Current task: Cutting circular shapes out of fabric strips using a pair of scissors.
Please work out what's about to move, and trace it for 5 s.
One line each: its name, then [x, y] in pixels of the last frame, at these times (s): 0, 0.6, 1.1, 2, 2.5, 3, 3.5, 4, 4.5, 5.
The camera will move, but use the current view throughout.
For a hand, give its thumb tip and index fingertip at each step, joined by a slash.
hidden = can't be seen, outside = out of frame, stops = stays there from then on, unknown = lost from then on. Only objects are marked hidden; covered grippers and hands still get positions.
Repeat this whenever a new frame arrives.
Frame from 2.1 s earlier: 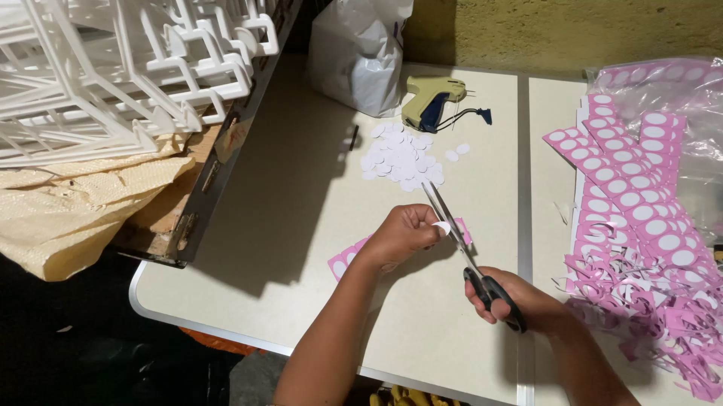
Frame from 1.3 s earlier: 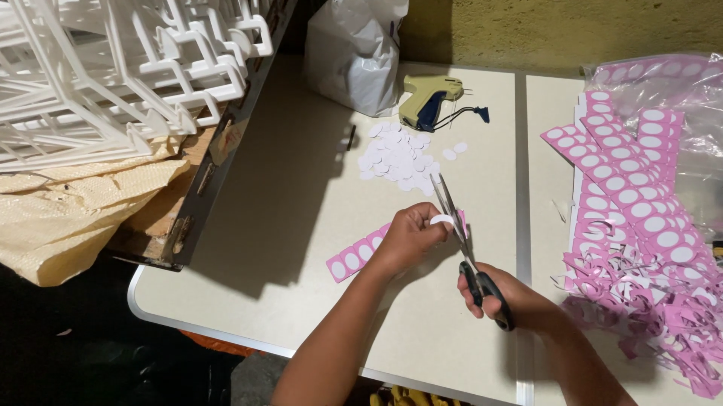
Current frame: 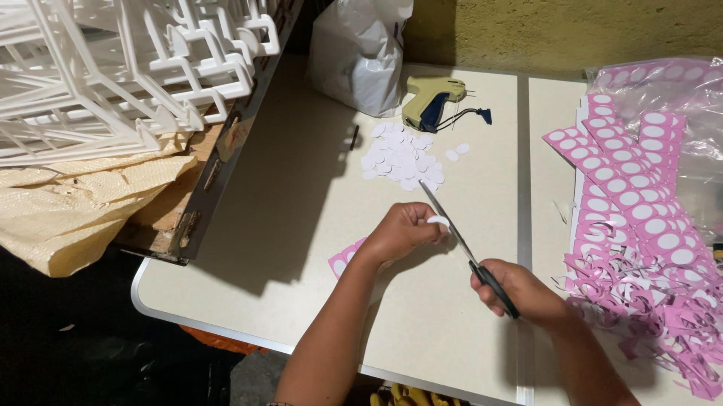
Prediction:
black-handled scissors: [472, 259] [483, 238] [490, 235] [480, 236] [484, 238] [475, 246] [467, 254] stops
pink strip with white ovals: [359, 250] [359, 250] [359, 250] [359, 250] [385, 244] [396, 186] [415, 203] stops
left hand: [444, 234]/[439, 232] [395, 183]/[373, 150] [444, 248]/[443, 244] [607, 304]/[629, 263] [386, 254]/[372, 227] [406, 200]/[393, 175] [425, 218]/[417, 186] [425, 222]/[419, 190] stops
right hand: [471, 289]/[477, 289] [483, 246]/[480, 271] [490, 242]/[482, 267] [474, 244]/[472, 270] [481, 247]/[475, 270] [484, 266]/[465, 276] [479, 284]/[460, 281] [486, 283]/[460, 281] stops

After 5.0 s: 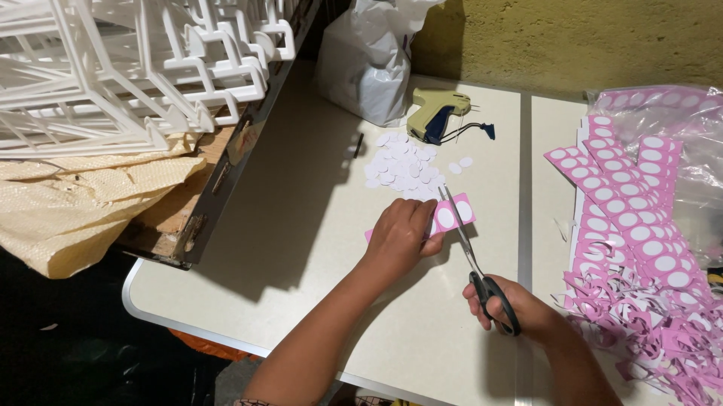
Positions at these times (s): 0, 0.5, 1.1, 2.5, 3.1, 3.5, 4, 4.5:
black-handled scissors: [476, 267] [474, 267] [487, 258] [501, 250] [499, 263] [492, 270] [471, 272] [463, 274]
pink strip with white ovals: [434, 220] [432, 220] [415, 220] [360, 238] stops
small pink piece with one white oval: hidden hidden [458, 220] [454, 232] [439, 233] [439, 235] [437, 217] [432, 211]
left hand: [438, 234]/[435, 204] [435, 233]/[431, 203] [415, 233]/[413, 214] [445, 232]/[450, 236] [434, 237]/[438, 232] [435, 238]/[436, 234] [439, 225]/[435, 226] [430, 217]/[431, 224]
right hand: [499, 298]/[467, 295] [479, 291]/[473, 297] [488, 276]/[481, 286] [493, 267]/[483, 279] [485, 284]/[484, 282] [478, 290]/[477, 288] [492, 291]/[450, 303] [487, 301]/[446, 301]

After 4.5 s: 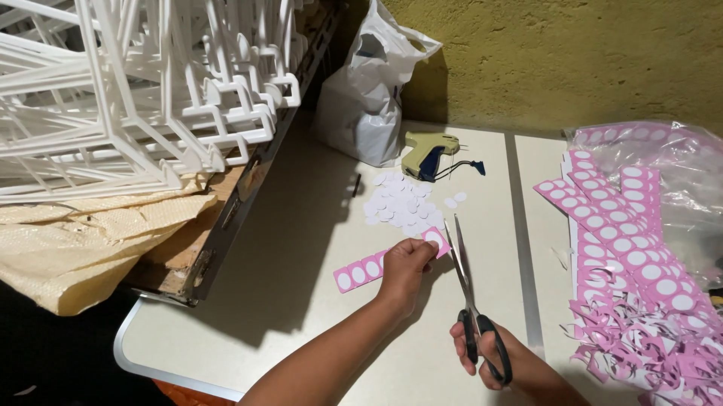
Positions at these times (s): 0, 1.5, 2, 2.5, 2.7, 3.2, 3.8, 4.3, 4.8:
small pink piece with one white oval: [435, 241] [442, 245] [440, 245] [439, 246] [457, 265] [459, 267] [458, 264] stops
left hand: [433, 248]/[434, 254] [444, 252]/[440, 260] [441, 252]/[440, 258] [438, 251]/[433, 257] [458, 272]/[448, 277] [458, 270]/[449, 278] [456, 268]/[447, 276] stops
right hand: [498, 330]/[454, 334] [478, 328]/[460, 332] [483, 329]/[463, 333] [480, 331]/[460, 333] [511, 337]/[459, 332] [522, 344]/[462, 328] stops

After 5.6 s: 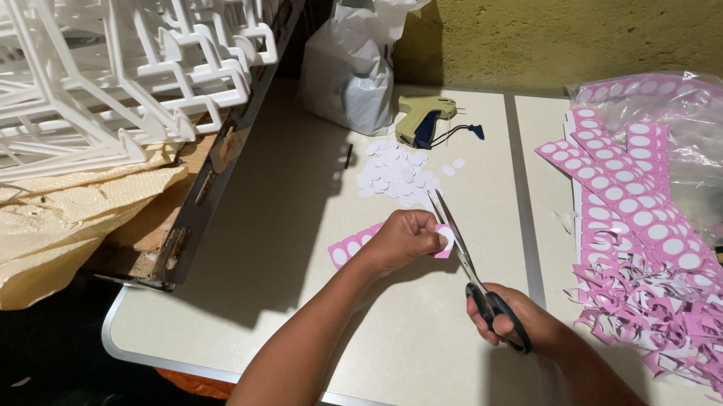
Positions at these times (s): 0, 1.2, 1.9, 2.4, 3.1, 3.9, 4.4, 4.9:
small pink piece with one white oval: [444, 239] [463, 232] [456, 230] [450, 233] [446, 224] [452, 231] [448, 232] [442, 233]
left hand: [443, 242]/[428, 246] [465, 239]/[458, 246] [459, 237]/[449, 243] [450, 242]/[440, 247] [457, 231]/[456, 230] [460, 237]/[457, 242] [457, 240]/[452, 242] [445, 245]/[440, 248]
right hand: [513, 318]/[470, 313] [524, 315]/[460, 300] [515, 313]/[465, 302] [514, 315]/[469, 306] [496, 308]/[461, 299] [522, 311]/[459, 299] [525, 311]/[463, 303] [515, 315]/[470, 311]

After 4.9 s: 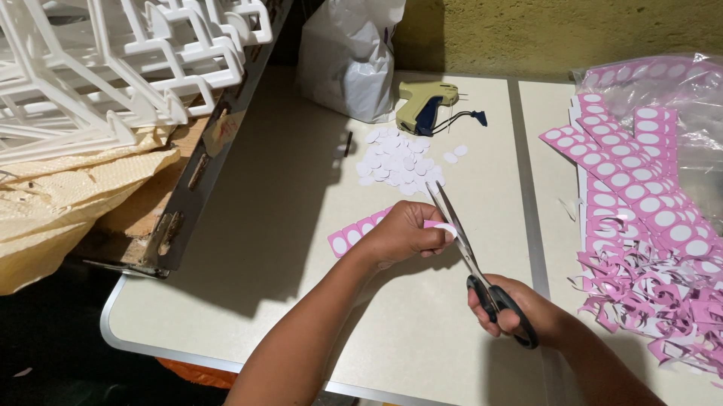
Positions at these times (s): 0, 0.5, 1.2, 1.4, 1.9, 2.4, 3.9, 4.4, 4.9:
small pink piece with one white oval: [444, 228] [455, 211] [453, 221] [453, 221] [447, 222] [444, 223] [454, 224] stops
left hand: [447, 240]/[442, 243] [461, 224]/[462, 224] [461, 233]/[458, 235] [458, 234]/[456, 234] [449, 237]/[445, 238] [447, 238]/[439, 238] [454, 227]/[448, 233] [457, 231]/[451, 235] [458, 232]/[448, 236]
right hand: [520, 311]/[473, 307] [505, 304]/[464, 291] [523, 312]/[461, 300] [523, 311]/[460, 298] [524, 313]/[469, 305] [521, 311]/[472, 307] [523, 312]/[461, 297] [528, 309]/[461, 296] [522, 311]/[463, 296]

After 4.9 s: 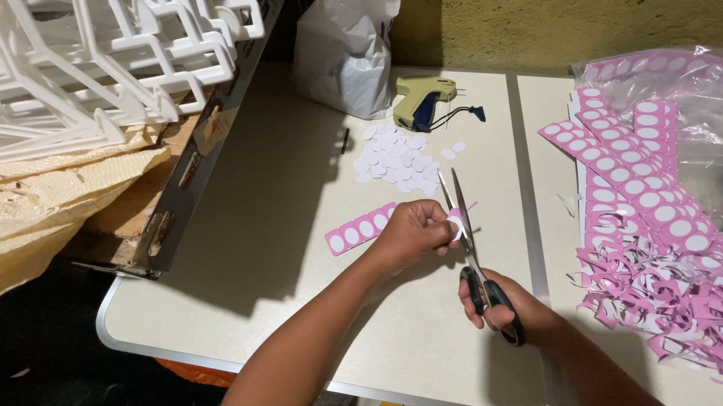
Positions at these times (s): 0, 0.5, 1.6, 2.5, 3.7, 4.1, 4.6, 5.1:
right hand: [520, 310]/[462, 295] [518, 311]/[470, 303] [507, 304]/[467, 294] [516, 304]/[459, 294] [520, 313]/[463, 294] [526, 313]/[471, 301] [505, 318]/[465, 300] [514, 313]/[468, 299]

